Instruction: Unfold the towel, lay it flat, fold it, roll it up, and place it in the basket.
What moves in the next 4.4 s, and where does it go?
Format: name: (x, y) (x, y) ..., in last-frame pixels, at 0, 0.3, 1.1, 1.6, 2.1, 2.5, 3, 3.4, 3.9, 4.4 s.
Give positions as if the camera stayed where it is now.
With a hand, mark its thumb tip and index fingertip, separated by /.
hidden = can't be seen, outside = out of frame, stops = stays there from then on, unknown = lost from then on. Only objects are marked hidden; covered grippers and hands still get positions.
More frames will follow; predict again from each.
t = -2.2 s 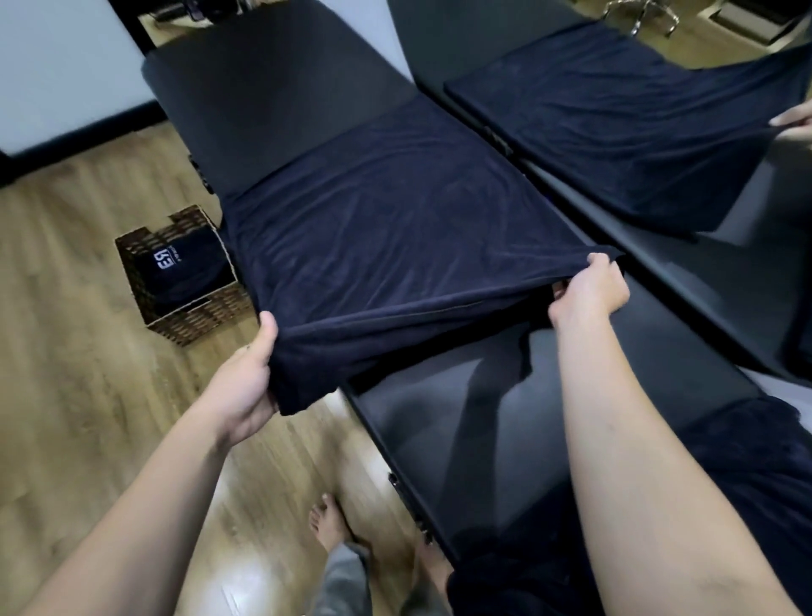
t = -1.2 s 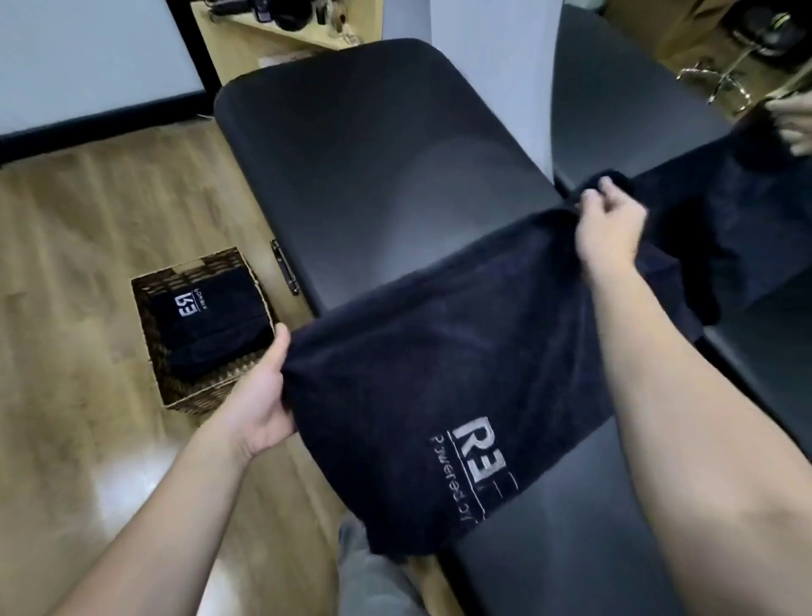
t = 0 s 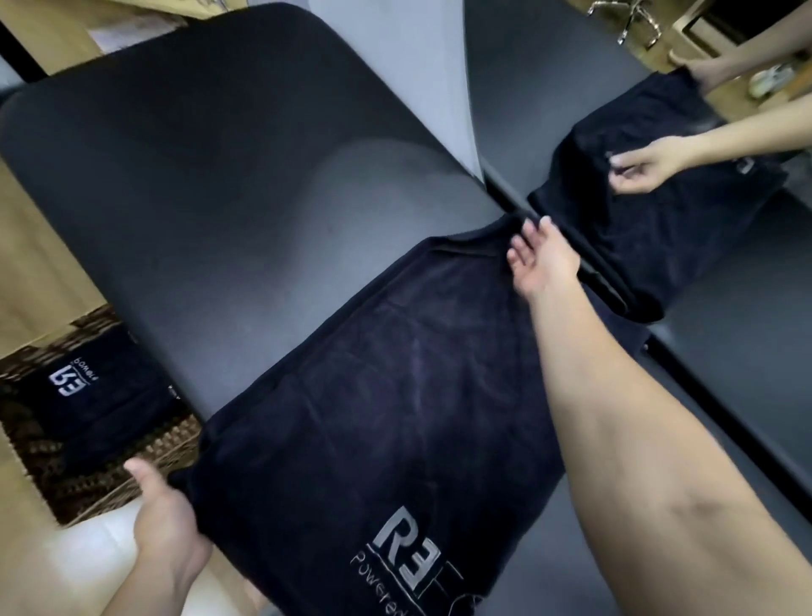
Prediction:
navy towel with white logo: (406, 419) (416, 422) (408, 428) (413, 449) (420, 456) (440, 488) (500, 541) (507, 539) (483, 569) (463, 590)
left hand: (131, 458)/(176, 474) (149, 457)/(191, 469) (182, 496)/(242, 477) (246, 555)/(275, 544) (262, 576)/(290, 552) outside/(296, 609) outside (381, 553)/(318, 503) outside/(315, 613) outside
right hand: (537, 216)/(527, 212) (512, 217)/(505, 217) (439, 325)/(438, 313) (424, 453)/(431, 430) (509, 508)/(542, 507) (560, 541)/(560, 558) (617, 612)/(617, 598) outside outside outside

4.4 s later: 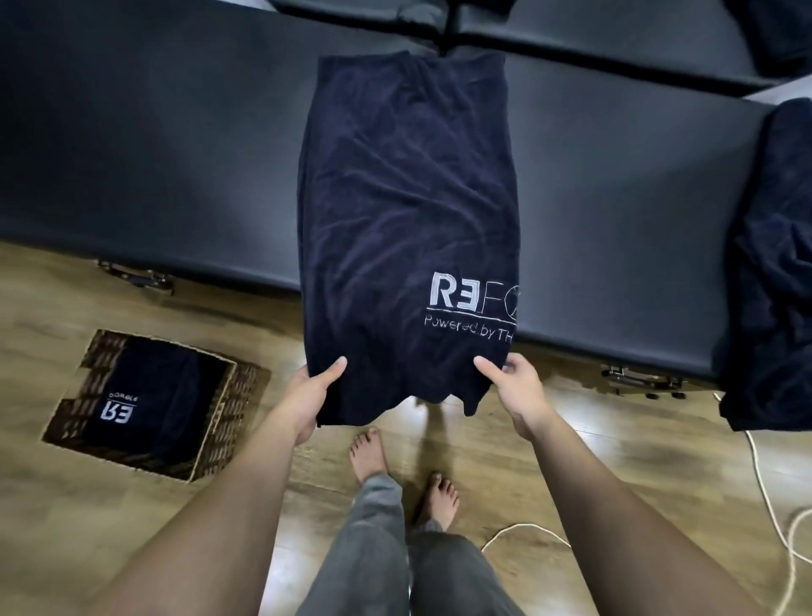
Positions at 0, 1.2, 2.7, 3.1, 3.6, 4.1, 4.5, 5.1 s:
navy towel with white logo: (410, 235) (408, 192) (399, 178) (399, 175) (398, 171) (399, 163) (399, 155) (401, 142)
left hand: (347, 360)/(345, 360) (290, 219)/(279, 225) (384, 231)/(365, 250) (380, 214)/(367, 223) (385, 204)/(364, 231) (393, 218)/(377, 209) (389, 166)/(379, 192) (397, 151)/(380, 181)
right hand: (478, 358)/(488, 360) (522, 259)/(521, 257) (437, 230)/(456, 230) (414, 235)/(443, 248) (425, 218)/(444, 224) (419, 186)/(437, 215) (418, 184)/(434, 197) (414, 179)/(431, 176)

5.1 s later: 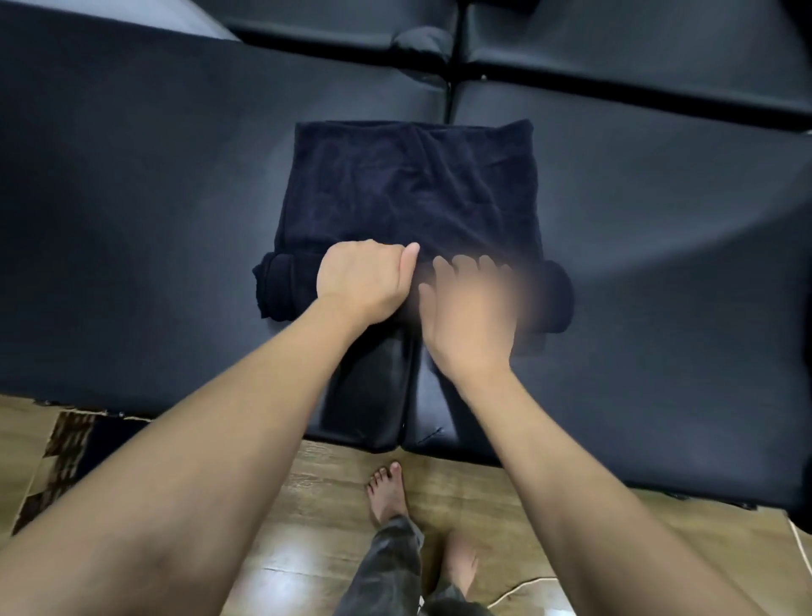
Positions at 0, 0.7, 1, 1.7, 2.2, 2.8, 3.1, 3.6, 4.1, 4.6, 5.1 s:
navy towel with white logo: (414, 235) (415, 212) (414, 202) (414, 185) (415, 179) (412, 158) (420, 149) (414, 123) (422, 163) (397, 98) (219, 153)
left hand: (409, 250)/(387, 278) (404, 223)/(383, 254) (396, 207)/(386, 238) (405, 173)/(389, 214) (406, 165)/(394, 199) (404, 155)/(397, 156) (414, 104)/(399, 139) (412, 143)/(396, 141) (388, 99)/(368, 122) outside/(411, 52) (94, 24)/(231, 100)
right hand: (434, 287)/(452, 274) (438, 235)/(451, 249) (431, 221)/(443, 238) (426, 211)/(438, 206) (438, 175)/(440, 199) (437, 130)/(441, 156) (433, 144)/(443, 138) (441, 75)/(443, 111) (440, 117)/(441, 165) (415, 3)/(402, 79) (175, 46)/(208, 95)

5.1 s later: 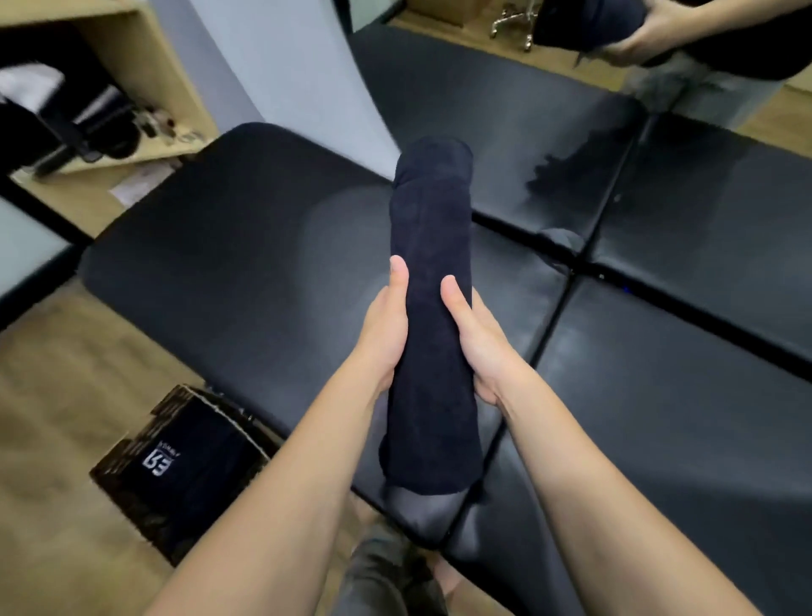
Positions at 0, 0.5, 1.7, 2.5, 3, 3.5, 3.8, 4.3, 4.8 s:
navy towel with white logo: (431, 318) (225, 433) (33, 533) (136, 495) (199, 492) (208, 505) (212, 523) (227, 528) (226, 527)
left hand: (410, 253)/(445, 285) (168, 419)/(195, 419) (17, 575)/(13, 505) (132, 528)/(111, 499) (204, 515)/(185, 492) (214, 533)/(197, 513) (211, 548)/(204, 523) (189, 563)/(205, 521) (196, 553)/(200, 529)
right hand: (447, 279)/(434, 279) (189, 415)/(236, 387) (36, 561)/(28, 511) (155, 498)/(148, 460) (211, 494)/(204, 464) (217, 514)/(205, 491) (224, 534)/(219, 511) (247, 519)/(243, 493) (246, 512)/(239, 494)

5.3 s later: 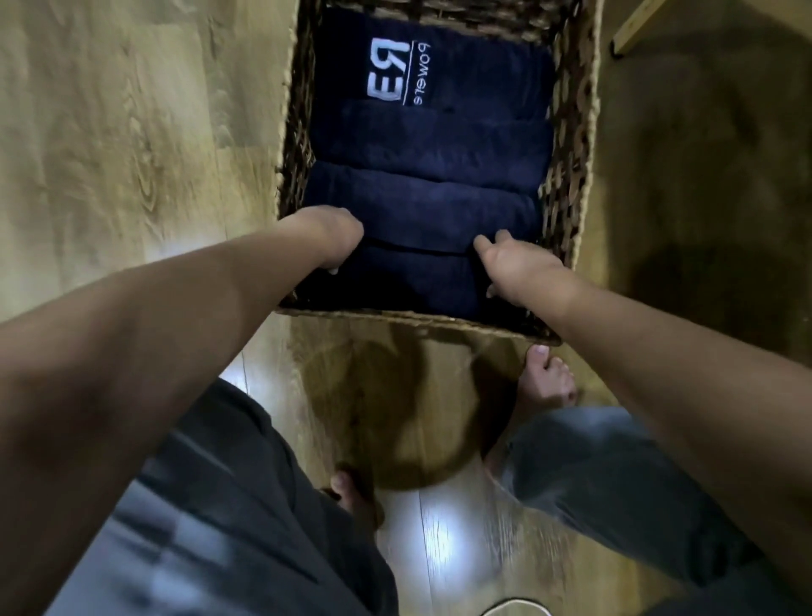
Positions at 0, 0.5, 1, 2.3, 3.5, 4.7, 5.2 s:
left hand: (324, 272)/(332, 251) (304, 265)/(314, 253) (384, 287)/(357, 254) (379, 270)/(343, 245) (372, 280)/(368, 181) (390, 273)/(340, 245) (382, 276)/(351, 236)
right hand: (498, 291)/(491, 253) (511, 311)/(508, 271) (453, 296)/(489, 282) (463, 282)/(495, 258) (469, 290)/(491, 201) (469, 285)/(503, 263) (467, 286)/(493, 253)

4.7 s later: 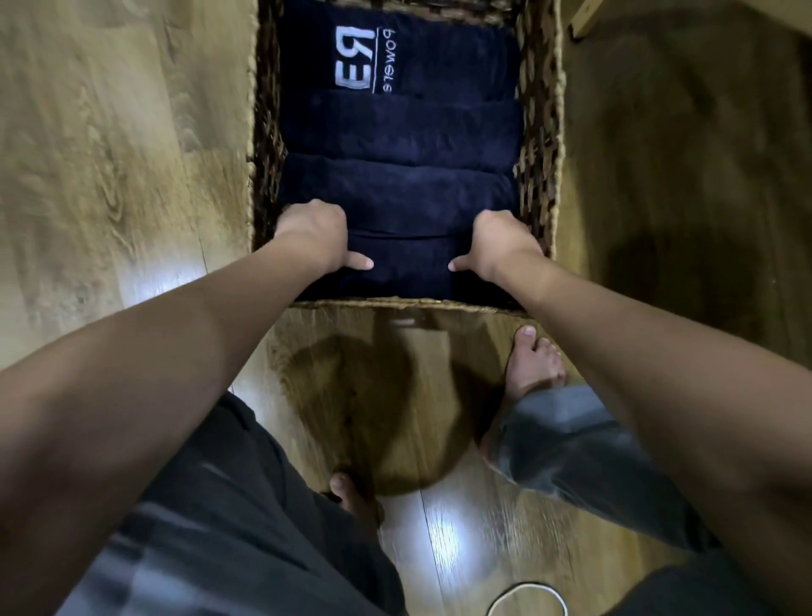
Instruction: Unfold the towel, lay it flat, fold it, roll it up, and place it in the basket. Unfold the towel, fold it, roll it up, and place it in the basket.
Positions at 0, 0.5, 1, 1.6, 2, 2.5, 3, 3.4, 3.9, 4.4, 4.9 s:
left hand: (372, 265)/(319, 241) (365, 268)/(330, 231) (368, 260)/(336, 231) (463, 66)/outside unknown
right hand: (452, 271)/(484, 247) (450, 272)/(474, 238) (455, 272)/(465, 241) (535, 101)/(561, 48) unknown

